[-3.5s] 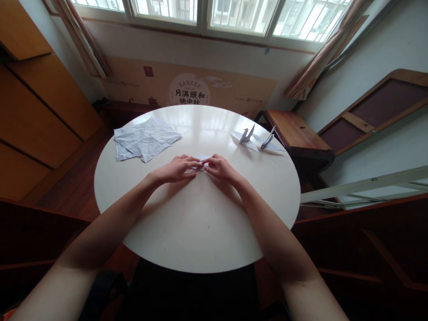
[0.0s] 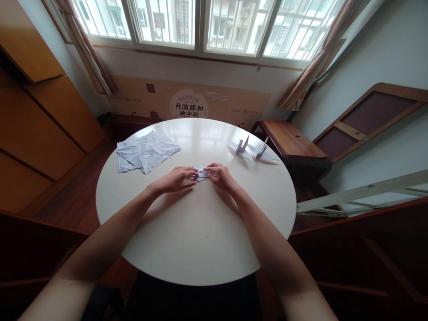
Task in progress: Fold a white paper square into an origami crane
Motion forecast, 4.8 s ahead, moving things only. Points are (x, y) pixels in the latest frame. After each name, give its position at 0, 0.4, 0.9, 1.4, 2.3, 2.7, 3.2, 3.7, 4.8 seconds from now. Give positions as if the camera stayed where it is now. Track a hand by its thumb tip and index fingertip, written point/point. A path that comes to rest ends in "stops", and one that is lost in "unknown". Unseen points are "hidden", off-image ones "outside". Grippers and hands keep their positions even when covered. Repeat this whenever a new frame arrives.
partly folded white origami paper: (201, 175) (201, 172) (197, 175) (195, 168) (198, 168) (194, 170) (195, 167) (199, 173) (198, 172)
left hand: (195, 183)/(198, 177) (196, 183)/(199, 176) (195, 180)/(199, 174) (196, 178)/(196, 174) (186, 175)/(196, 173) (185, 168)/(191, 167) (193, 169)/(192, 158) (200, 170)/(197, 162) (198, 181)/(202, 178)
right hand: (207, 173)/(202, 171) (206, 174)/(200, 170) (203, 173)/(198, 174) (199, 178)/(194, 175) (202, 176)/(197, 175) (202, 175)/(197, 174) (200, 169)/(215, 146) (199, 172)/(203, 156) (200, 178)/(197, 175)

